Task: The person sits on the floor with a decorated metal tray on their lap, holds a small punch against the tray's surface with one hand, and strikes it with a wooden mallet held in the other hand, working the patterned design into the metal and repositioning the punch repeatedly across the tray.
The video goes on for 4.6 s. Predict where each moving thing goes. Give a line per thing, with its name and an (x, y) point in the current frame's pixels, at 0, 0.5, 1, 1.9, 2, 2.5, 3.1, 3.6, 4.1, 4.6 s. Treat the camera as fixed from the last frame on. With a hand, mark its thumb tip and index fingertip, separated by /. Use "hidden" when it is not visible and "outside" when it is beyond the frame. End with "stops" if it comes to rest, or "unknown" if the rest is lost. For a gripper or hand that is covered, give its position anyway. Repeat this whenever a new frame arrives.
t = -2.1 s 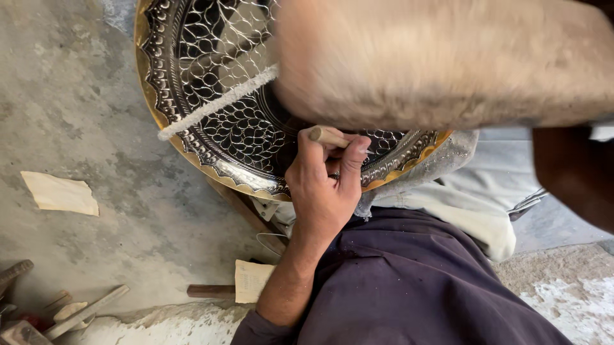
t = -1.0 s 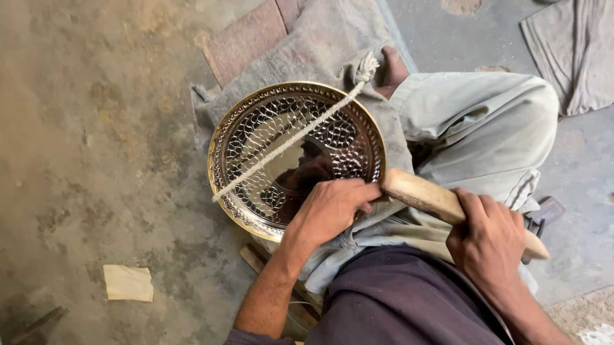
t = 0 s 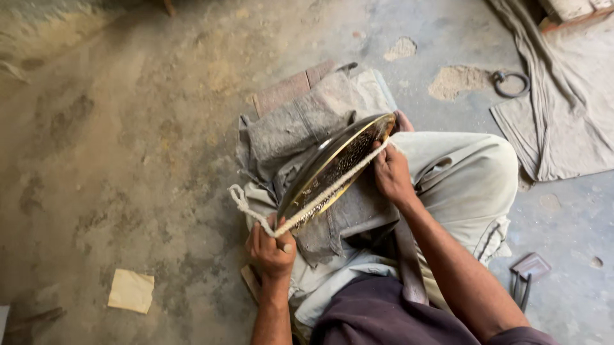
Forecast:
round engraved metal tray: (334, 172) (327, 168) (326, 172) (322, 169) (321, 167) (316, 165) stops
wooden mallet stick: (410, 264) (410, 264) (410, 264) (410, 264) (410, 264) (410, 264) (410, 264) (427, 241) (447, 147) (412, 135)
small punch: (285, 246) (245, 205) (285, 94) hidden hidden hidden (237, 216) (324, 186) (336, 184) (336, 186)
white rope: (326, 192) (316, 177) (323, 161) (307, 152) (306, 154) (301, 146) stops
left hand: (280, 217)/(273, 214) (257, 195)/(247, 186) (294, 85)/(288, 84) (249, 190)/(251, 188) (252, 198)/(250, 194) (247, 210)/(251, 203) (247, 218)/(243, 214) (336, 189)/(329, 180) (350, 186)/(340, 182) (351, 184)/(342, 184)
right hand: (372, 132)/(369, 135) (382, 138)/(380, 137) (373, 140)/(379, 144) (344, 107)/(350, 107) (341, 109)/(346, 109) (342, 112)/(347, 113) (408, 153)/(405, 157) (406, 232)/(419, 208) (432, 182)/(448, 160) (395, 136)/(386, 124)

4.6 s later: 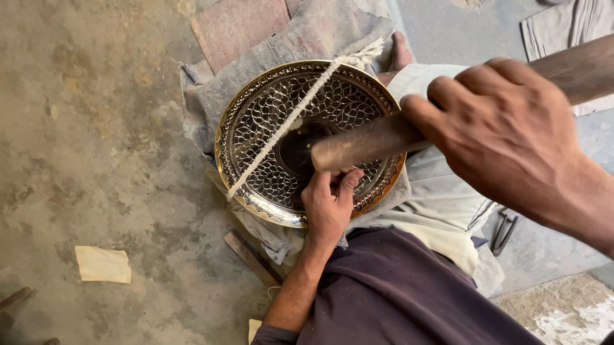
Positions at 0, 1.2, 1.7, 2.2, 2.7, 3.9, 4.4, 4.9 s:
wooden mallet stick: (465, 113) (508, 217) (479, 183) (481, 152) (480, 156) (487, 125) (494, 210) (501, 218)
small punch: (340, 172) (403, 183) (380, 170) (366, 163) (347, 162) (361, 155) (392, 174) (396, 171)
left hand: (360, 170)/(346, 167) (384, 185)/(407, 176) (370, 175)/(391, 163) (369, 173)/(367, 152) (360, 170)/(348, 162) (376, 168)/(365, 149) (377, 180)/(398, 169) (382, 181)/(397, 164)
right hand: (438, 115)/(424, 94) (485, 219)/(506, 205) (477, 184)/(486, 170) (478, 155)/(478, 134) (487, 158)/(472, 132) (497, 146)/(485, 111) (488, 215)/(500, 185) (492, 223)/(510, 203)

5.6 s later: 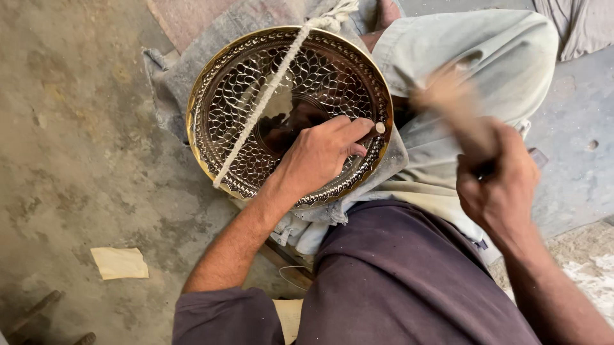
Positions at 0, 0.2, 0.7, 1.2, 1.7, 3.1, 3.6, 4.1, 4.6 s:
wooden mallet stick: (472, 129) (491, 103) (440, 106) (458, 69) (411, 81) (467, 113) (418, 96) (289, 95) (416, 86)
small punch: (372, 131) (363, 131) (343, 138) (312, 143) (315, 147) (350, 129) (321, 147) (298, 158) (326, 136)
left hand: (357, 146)/(369, 128) (361, 147)/(361, 122) (353, 147)/(341, 129) (332, 143)/(321, 146) (334, 142)/(322, 146) (353, 144)/(352, 122) (333, 148)/(318, 141) (319, 150)/(307, 153) (340, 141)/(327, 127)
right hand: (472, 153)/(486, 124) (475, 137)/(485, 106) (461, 112)/(445, 83) (461, 96)/(457, 52) (390, 90)/(355, 56) (467, 106)/(461, 80) (418, 90)/(391, 75) (333, 111)/(271, 71) (451, 87)/(409, 60)

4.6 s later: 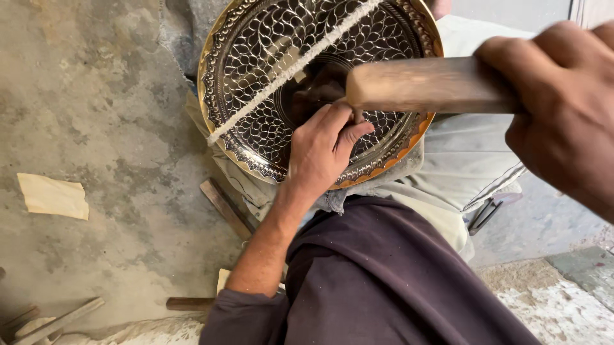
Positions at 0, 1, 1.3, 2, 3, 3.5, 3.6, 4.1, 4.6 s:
wooden mallet stick: (485, 86) (473, 105) (411, 73) (381, 103) (409, 85) (493, 149) (452, 162) (475, 171) (527, 113)
small punch: (357, 115) (363, 113) (332, 121) (296, 152) (330, 129) (387, 140) (390, 143) (385, 137) (368, 127)
left hand: (372, 124)/(361, 105) (369, 121)/(369, 108) (352, 128)/(339, 120) (322, 148)/(305, 150) (347, 141)/(336, 127) (362, 139)/(384, 131) (367, 142)/(386, 138) (364, 141)/(374, 132) (360, 146)/(367, 116)
right hand: (521, 98)/(492, 55) (505, 115)/(496, 81) (493, 96)/(446, 60) (452, 98)/(397, 57) (462, 101)/(427, 61) (467, 165)/(483, 142) (462, 180)/(479, 157) (471, 187)/(491, 166) (497, 151)/(513, 130)

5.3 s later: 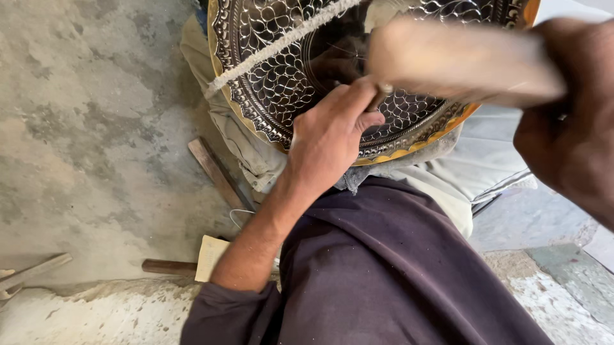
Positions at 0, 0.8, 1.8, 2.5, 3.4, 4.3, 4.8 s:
wooden mallet stick: (489, 65) (443, 65) (539, 104) (553, 138) (574, 109) (366, 96) (492, 53)
small punch: (378, 99) (332, 117) (427, 97) (426, 94) (415, 98) (385, 93) (368, 91)
left hand: (385, 112)/(381, 89) (361, 112)/(336, 100) (405, 110)/(420, 91) (412, 108)/(430, 84) (392, 111)/(407, 88) (349, 117)/(334, 117) (383, 106)/(371, 88)
right hand: (535, 88)/(527, 41) (505, 60)/outside (550, 137)/(570, 101) (520, 165)/(549, 152) (529, 131)/(541, 98) (407, 75)/(414, 29) (561, 85)/(545, 27)

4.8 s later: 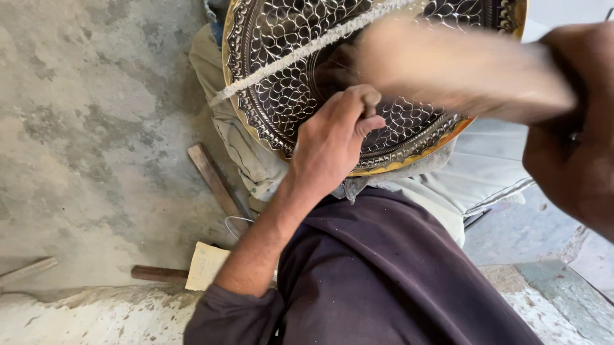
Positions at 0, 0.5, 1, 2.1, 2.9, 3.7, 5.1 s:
wooden mallet stick: (485, 75) (558, 151) (498, 88) (533, 103) (470, 87) (425, 135) (492, 92)
small punch: (369, 104) (423, 111) (384, 102) (387, 107) (370, 107) hidden (349, 113)
left hand: (384, 119)/(373, 102) (396, 116)/(418, 98) (371, 108)/(383, 98) (383, 123)/(391, 101) (370, 119)/(372, 99) (319, 124)/(314, 122) (380, 107)/(362, 96)
right hand: (545, 106)/(531, 55) (512, 157)/(554, 121) (514, 113)/(521, 80) (536, 136)/(564, 100) (509, 118)/(518, 74) (475, 133)/(483, 97) (515, 102)/(517, 52)

